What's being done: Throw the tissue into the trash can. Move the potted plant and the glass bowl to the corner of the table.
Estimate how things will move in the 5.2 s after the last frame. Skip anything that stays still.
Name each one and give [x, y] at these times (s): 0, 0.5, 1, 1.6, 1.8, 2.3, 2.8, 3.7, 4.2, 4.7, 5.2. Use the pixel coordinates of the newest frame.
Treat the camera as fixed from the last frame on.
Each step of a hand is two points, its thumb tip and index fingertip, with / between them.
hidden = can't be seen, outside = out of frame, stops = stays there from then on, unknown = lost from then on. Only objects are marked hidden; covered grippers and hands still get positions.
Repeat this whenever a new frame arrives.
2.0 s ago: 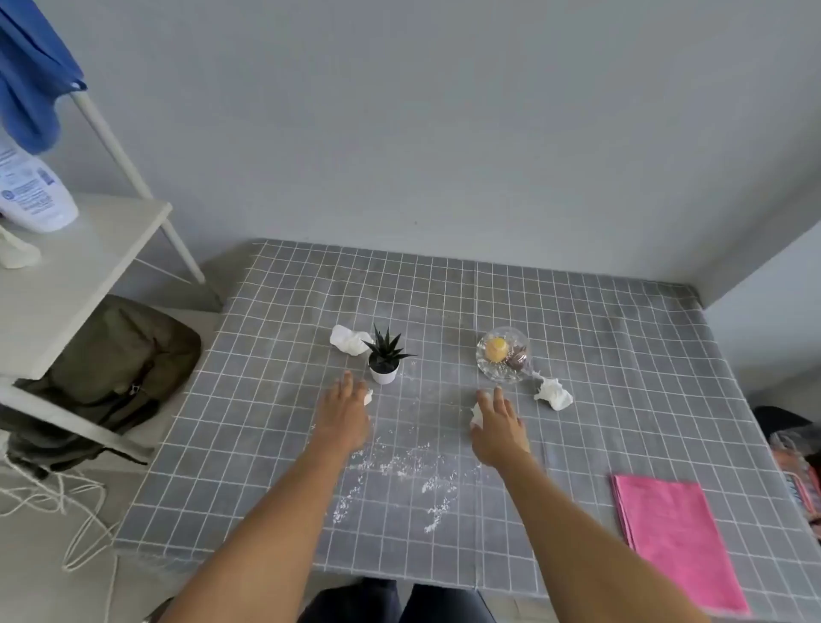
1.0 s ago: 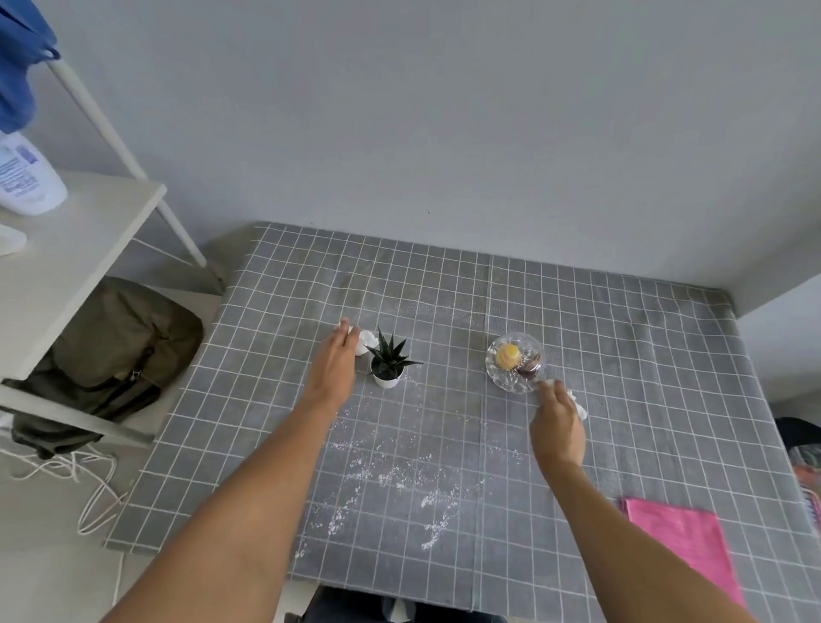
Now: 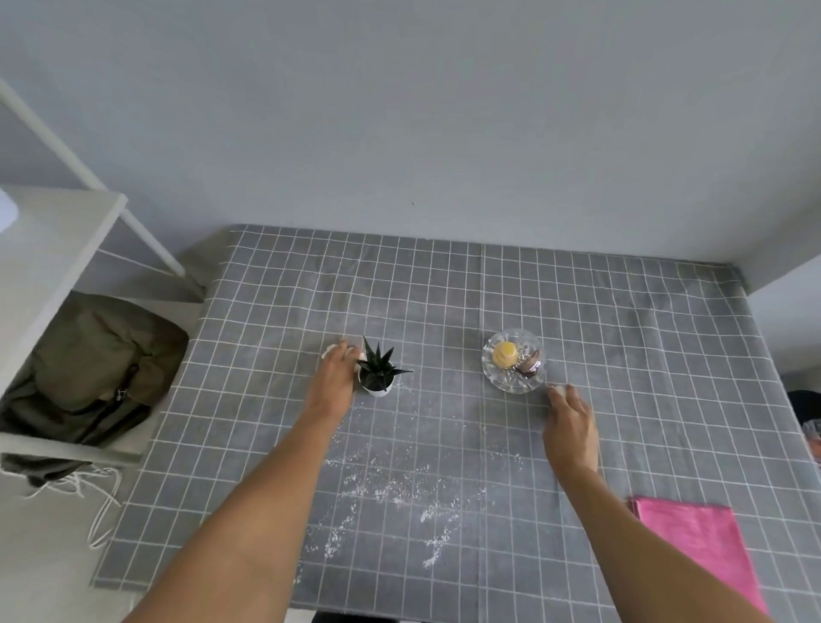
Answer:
crumpled white tissue: [331, 351] [324, 412] [257, 563] outside outside outside outside hidden hidden hidden hidden
left hand: [352, 373]/[358, 353] [314, 420]/[318, 382] [253, 570]/[241, 516] outside outside outside outside outside outside outside [252, 539]/[225, 491]
right hand: [561, 420]/[550, 392] [499, 443]/[485, 411] [403, 494]/[374, 465] outside outside outside outside outside outside outside/[87, 596] [357, 513]/[362, 462]

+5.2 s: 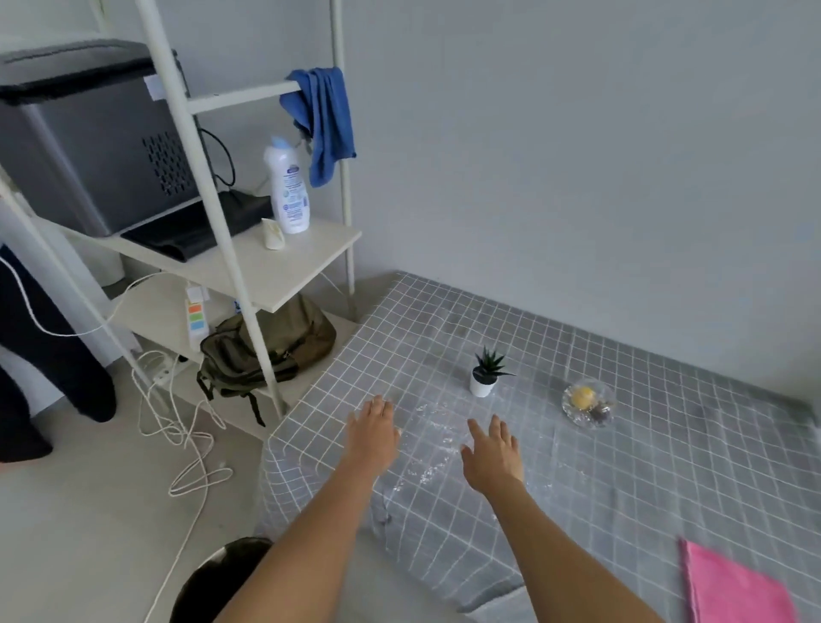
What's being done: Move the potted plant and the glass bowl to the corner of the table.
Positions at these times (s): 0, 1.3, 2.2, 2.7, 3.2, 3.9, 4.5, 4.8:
small plant in white pot: [485, 375] [485, 375] [488, 373] [464, 353] [408, 344] [403, 310] [410, 297] [408, 299]
glass bowl with ornaments: [588, 403] [588, 403] [580, 399] [560, 393] [480, 344] [446, 317] stops
left hand: [398, 425]/[388, 393] [499, 402]/[465, 354] [503, 383]/[473, 349] [482, 366]/[445, 327] [425, 355]/[390, 319] [415, 321]/[386, 289] [419, 310]/[393, 278] [418, 312]/[390, 274]
right hand: [465, 440]/[474, 412] [575, 412]/[609, 384] [558, 408]/[598, 382] [538, 402]/[576, 374] [460, 358]/[490, 326] [431, 328]/[454, 300] stops

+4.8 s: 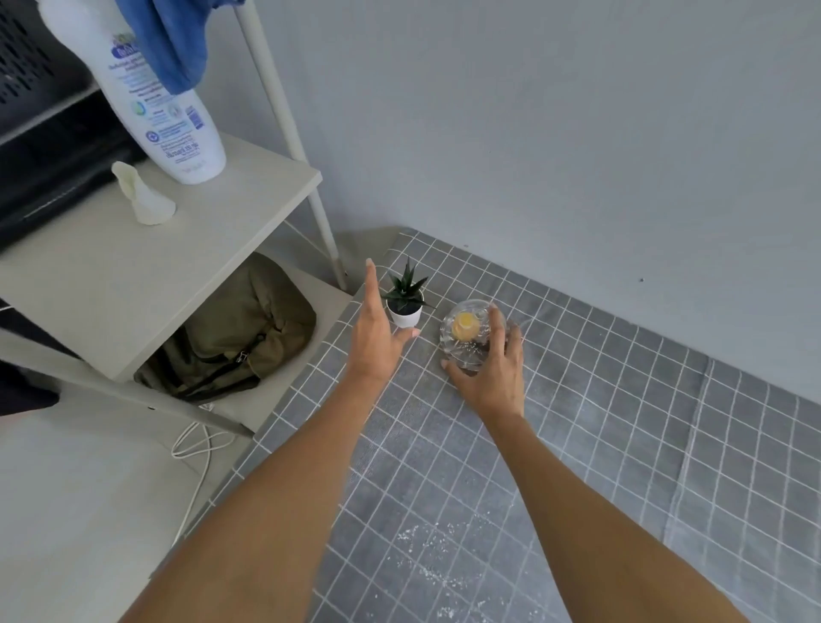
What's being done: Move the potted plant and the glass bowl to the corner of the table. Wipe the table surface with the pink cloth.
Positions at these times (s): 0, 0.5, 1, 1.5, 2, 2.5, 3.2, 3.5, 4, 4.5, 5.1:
left hand: [418, 331]/[368, 263] [421, 473]/[404, 422] outside/[480, 566] outside outside outside outside outside outside outside outside
right hand: [443, 359]/[495, 305] [491, 515]/[532, 471] outside outside outside outside outside outside outside outside outside

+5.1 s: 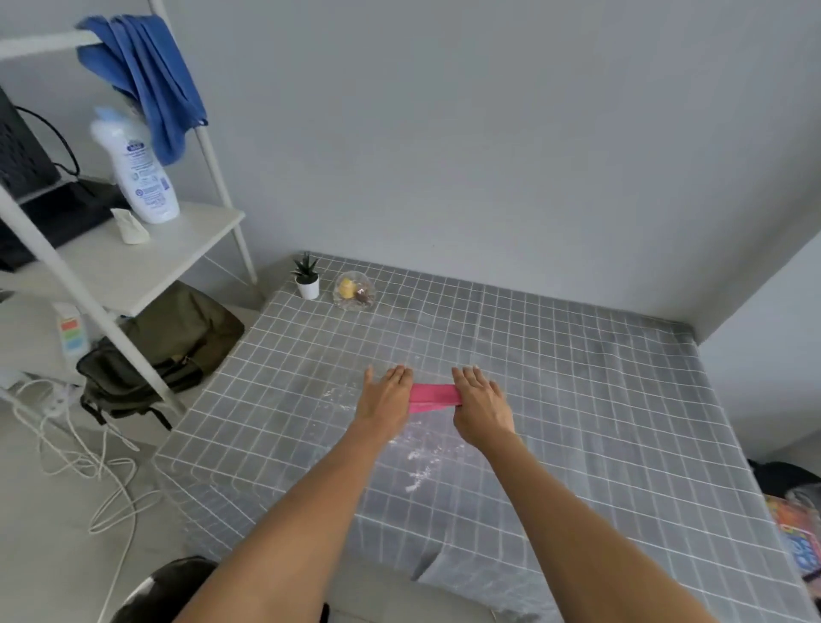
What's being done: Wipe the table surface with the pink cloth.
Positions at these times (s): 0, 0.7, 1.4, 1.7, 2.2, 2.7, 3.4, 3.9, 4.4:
pink cloth: [434, 397] [327, 330] [317, 374] [308, 366] [315, 375] [321, 376] [335, 374] [369, 383] [326, 388]
left hand: [404, 398]/[408, 361] [297, 325]/[314, 295] [284, 396]/[292, 366] [267, 372]/[278, 344] [272, 360]/[279, 340] [271, 360]/[278, 339] [283, 370]/[288, 350] [265, 376]/[271, 354] [264, 377]/[270, 354]
right hand: [464, 398]/[457, 361] [354, 335]/[355, 305] [323, 411]/[334, 381] [306, 375]/[324, 357] [285, 366]/[323, 344] [304, 372]/[322, 346] [321, 373]/[339, 350] [359, 385]/[381, 363] [318, 389]/[338, 365]

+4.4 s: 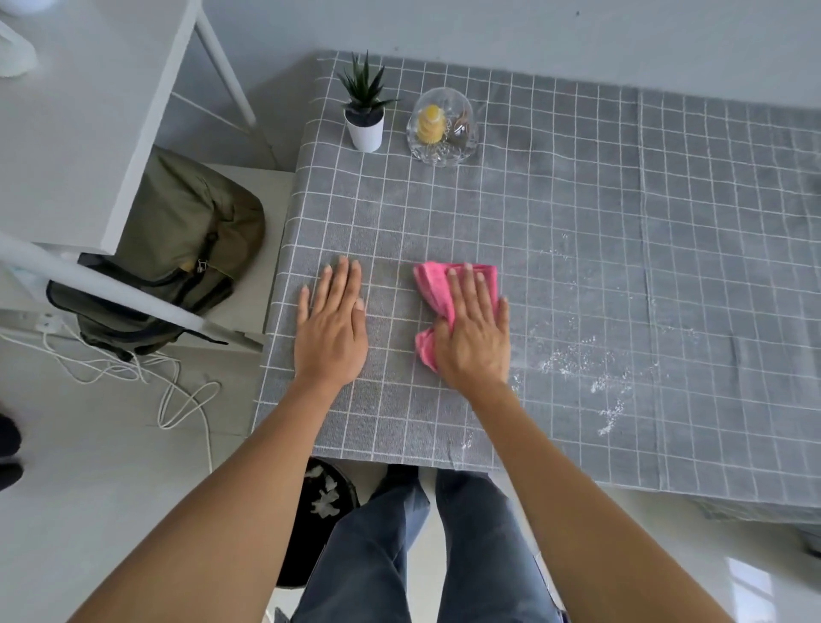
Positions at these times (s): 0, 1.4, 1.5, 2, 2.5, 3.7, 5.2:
pink cloth: [455, 310] [457, 335] [427, 340] [462, 354] [451, 386] [483, 395] [463, 415]
left hand: [354, 302]/[348, 262] [366, 340]/[356, 298] [363, 348]/[354, 308] [360, 347]/[353, 305] [381, 361]/[375, 318] [378, 362]/[373, 318] [378, 386]/[373, 341]
right hand: [444, 312]/[459, 269] [437, 334]/[463, 292] [404, 343]/[430, 300] [440, 363]/[469, 317] [431, 390]/[451, 345] [474, 402]/[491, 357] [449, 432]/[472, 374]

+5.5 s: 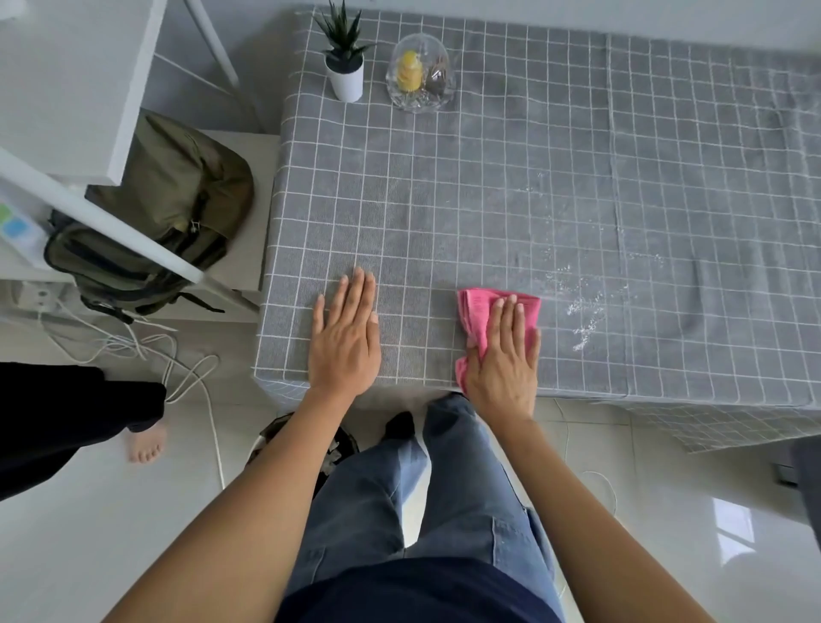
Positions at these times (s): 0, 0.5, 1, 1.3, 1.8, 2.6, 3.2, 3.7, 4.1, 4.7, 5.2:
pink cloth: [495, 334] [524, 331] [425, 307] [484, 295] [501, 290] [544, 284] [503, 287] [616, 290] [554, 302] [551, 314] [619, 313]
left hand: [370, 314]/[362, 275] [369, 313]/[363, 274] [372, 308]/[364, 271] [407, 267]/[401, 231] [448, 266]/[440, 230] [449, 265]/[442, 229] [450, 265]/[443, 230] [451, 264]/[443, 230] [448, 265]/[443, 229] [493, 291]/[485, 255] [490, 291]/[484, 255]
right hand: [471, 349]/[502, 301] [500, 336]/[529, 294] [413, 317]/[428, 272] [474, 299]/[488, 259] [494, 299]/[504, 259] [532, 299]/[545, 255] [495, 306]/[499, 263] [592, 295]/[625, 256] [539, 321]/[558, 271] [534, 315]/[549, 280] [597, 309]/[626, 278]

